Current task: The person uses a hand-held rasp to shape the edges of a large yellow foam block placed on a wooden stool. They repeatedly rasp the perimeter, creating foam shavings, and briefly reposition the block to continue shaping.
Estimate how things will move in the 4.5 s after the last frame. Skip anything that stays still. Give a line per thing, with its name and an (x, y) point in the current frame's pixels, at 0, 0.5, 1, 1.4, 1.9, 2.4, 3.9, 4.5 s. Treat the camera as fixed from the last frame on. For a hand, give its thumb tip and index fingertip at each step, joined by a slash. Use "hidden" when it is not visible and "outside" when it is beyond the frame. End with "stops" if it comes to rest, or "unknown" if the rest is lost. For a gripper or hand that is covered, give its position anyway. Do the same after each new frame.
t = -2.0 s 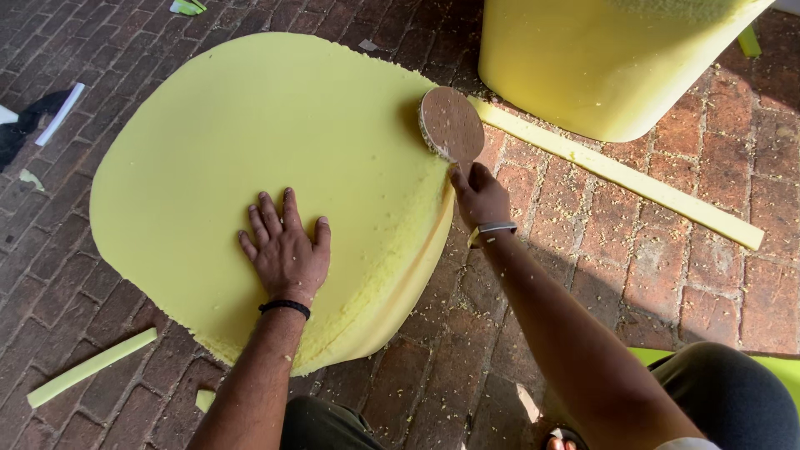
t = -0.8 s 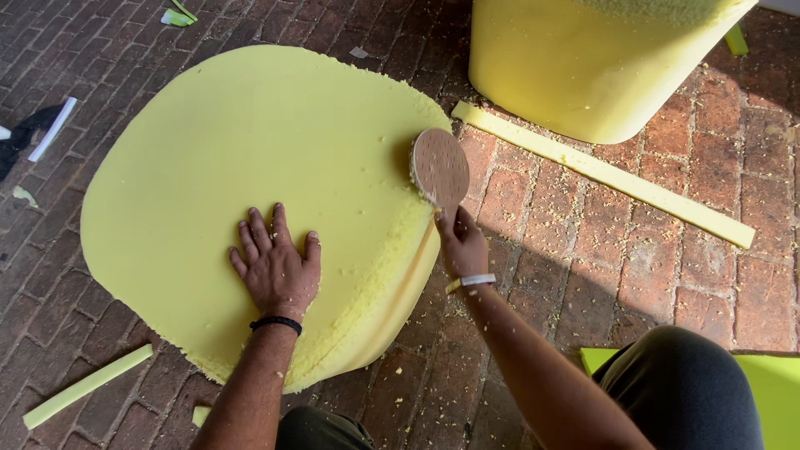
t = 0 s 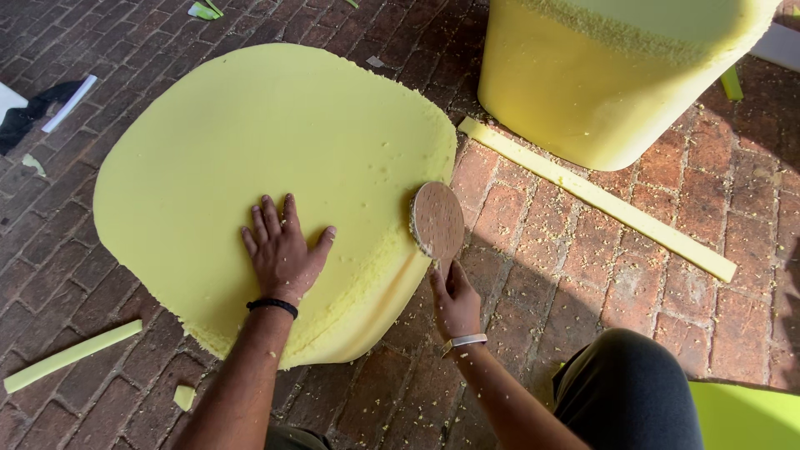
round wooden paddle rasp: (438, 226) (444, 222) (380, 239) (391, 255) (402, 201) (401, 222) (395, 198) (373, 161)
yellow foam block on wooden stool: (275, 202) (231, 220) stops
left hand: (342, 238)/(291, 197) (277, 354)/(259, 285) (295, 234)/(260, 203) (300, 232)/(266, 200) stops
right hand: (436, 261)/(452, 249) (446, 270)/(457, 261) (375, 283)/(396, 267) (386, 282)/(399, 275) (398, 251)/(403, 250) (393, 278)/(391, 277) (406, 241)/(409, 237) (399, 203)/(404, 200)

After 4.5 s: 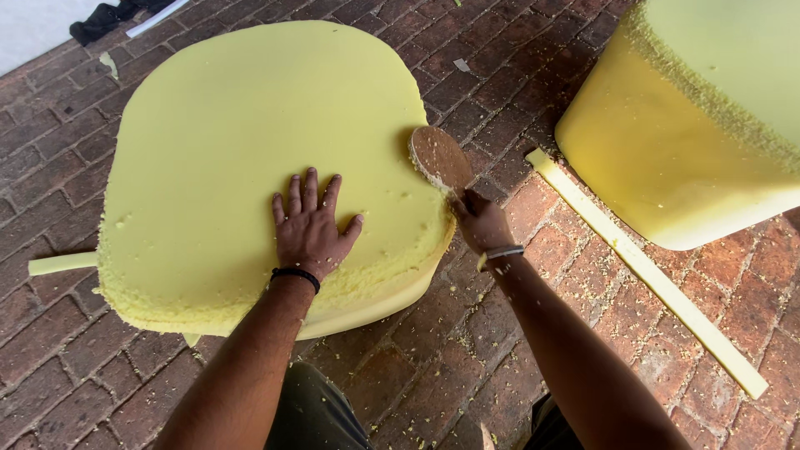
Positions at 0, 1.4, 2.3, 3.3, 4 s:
round wooden paddle rasp: (441, 162) (457, 221) (458, 248) (490, 245) (528, 304)
yellow foam block on wooden stool: (272, 181) (272, 181) (272, 181) (272, 181) (294, 188)
left hand: (357, 218)/(332, 176) (361, 213)/(334, 171) (364, 212)/(337, 170) (363, 215)/(334, 169) (452, 229)/(429, 173)
right hand: (458, 213)/(460, 210) (467, 259)/(474, 242) (461, 274)/(461, 265) (502, 292)/(493, 285) (535, 355)/(523, 345)

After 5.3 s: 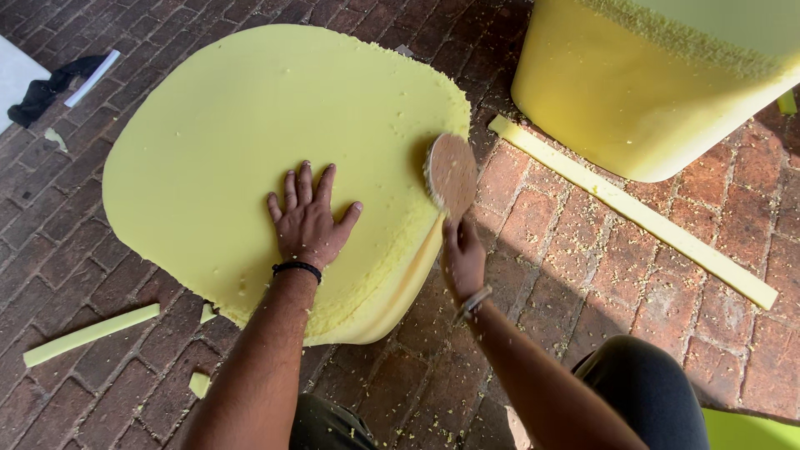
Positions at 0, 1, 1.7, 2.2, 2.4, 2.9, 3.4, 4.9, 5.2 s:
round wooden paddle rasp: (451, 180) (424, 243) (483, 255) (503, 175) (494, 271) (490, 263) (496, 276) (514, 212) (506, 166)
yellow foam block on wooden stool: (288, 181) (288, 181) (316, 195) (332, 170) stops
left hand: (355, 206)/(327, 165) (357, 211)/(329, 171) (443, 299)/(427, 222) (438, 243)/(425, 196) (433, 229)/(427, 191) (436, 227)/(433, 190) (440, 224)/(435, 186) stops
right hand: (448, 222)/(452, 219) (418, 285)/(422, 272) (483, 302)/(487, 289) (502, 223)/(496, 221) (494, 303)/(509, 284) (501, 298)/(523, 271) (499, 308)/(500, 293) (515, 252)/(523, 241) (512, 211)/(518, 212)

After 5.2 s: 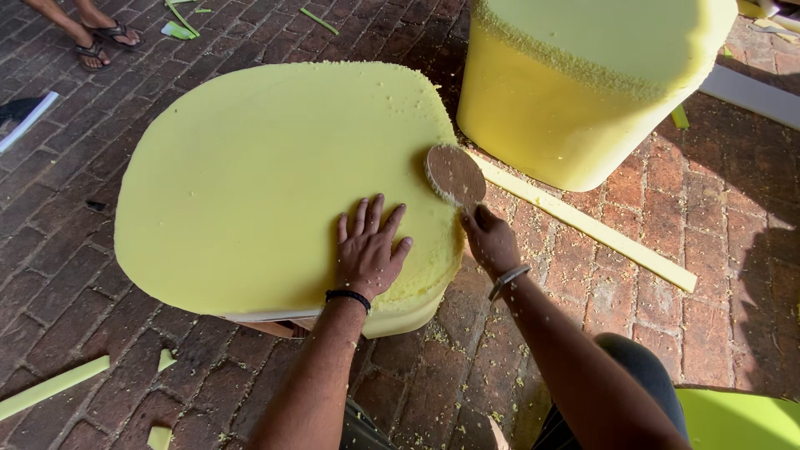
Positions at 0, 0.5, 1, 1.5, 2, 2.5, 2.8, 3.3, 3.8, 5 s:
round wooden paddle rasp: (456, 179) (467, 272) (470, 290) (467, 283) (458, 236) (468, 236) (467, 231) (423, 278) (451, 255) (468, 238)
yellow foam block on wooden stool: (288, 195) (288, 195) (288, 195) (291, 202) (273, 216) (291, 219) stops
left hand: (408, 238)/(400, 202) (406, 238)/(397, 201) (415, 227)/(406, 193) (238, 245)/(178, 216) (268, 304)/(197, 287) (347, 245)/(299, 208) (347, 244)/(299, 208) (332, 241)/(298, 208) (327, 239)/(297, 206) (316, 238)/(307, 210)
right hand: (467, 220)/(472, 221) (475, 306)/(471, 296) (470, 323)/(473, 309) (470, 337)/(467, 319) (458, 287)/(455, 279) (456, 291)/(465, 277) (450, 294)/(469, 276) (439, 332)/(460, 297) (450, 314)/(479, 290) (461, 298)/(484, 272)

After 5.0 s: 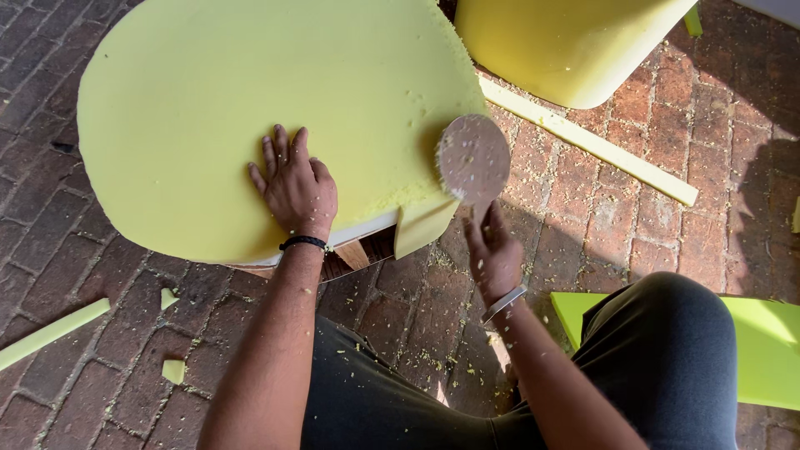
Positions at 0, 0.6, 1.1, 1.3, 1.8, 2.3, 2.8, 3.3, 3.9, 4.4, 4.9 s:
round wooden paddle rasp: (474, 162) (425, 207) (476, 177) (475, 164) (484, 181) (484, 166) (499, 143) (506, 127) (543, 64) (544, 70) (480, 173)
yellow foam block on wooden stool: (278, 127) (278, 127) (278, 127) (291, 121) (332, 97) (317, 99) stops
left hand: (311, 163)/(300, 132) (311, 163)/(303, 132) (375, 218)/(349, 142) (380, 218)/(373, 140) (434, 151)/(441, 106) (417, 144)/(428, 112) (415, 145)/(426, 113) (417, 141)/(428, 110) (423, 135)/(434, 103) (423, 133)/(434, 101) (417, 136)/(429, 105)
right hand: (464, 226)/(488, 200) (427, 254)/(456, 228) (455, 236)/(472, 220) (470, 211)/(482, 197) (468, 218)/(483, 209) (472, 197)/(485, 190) (478, 187)/(486, 181) (485, 174)/(494, 169) (537, 103)/(530, 109) (541, 106)/(535, 115) (470, 213)/(487, 206)

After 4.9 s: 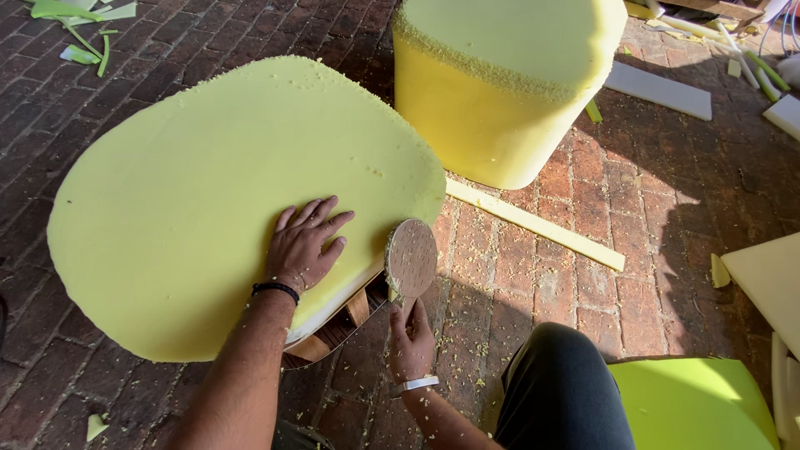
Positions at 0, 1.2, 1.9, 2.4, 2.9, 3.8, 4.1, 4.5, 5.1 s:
round wooden paddle rasp: (410, 262) (476, 225) (472, 222) (480, 227) (466, 199) (468, 265) (458, 187) (453, 227) (446, 183)
yellow foam block on wooden stool: (245, 209) (245, 209) (245, 209) (245, 209) (283, 203) (292, 240) (306, 221) stops
left hand: (342, 241)/(349, 212) (339, 240)/(341, 210) (339, 247)/(338, 213) (336, 245)/(325, 206) (220, 258)/(166, 243) (396, 259)/(357, 218) (410, 241)/(372, 201) (410, 231)/(372, 194) (398, 226)/(374, 194)
right hand: (403, 303)/(422, 291) (465, 277)/(470, 268) (463, 264)/(446, 259) (459, 267)/(442, 254) (440, 245)/(437, 228) (481, 294)/(482, 277) (467, 215)/(472, 203) (466, 252)/(470, 234) (465, 216)/(471, 195)

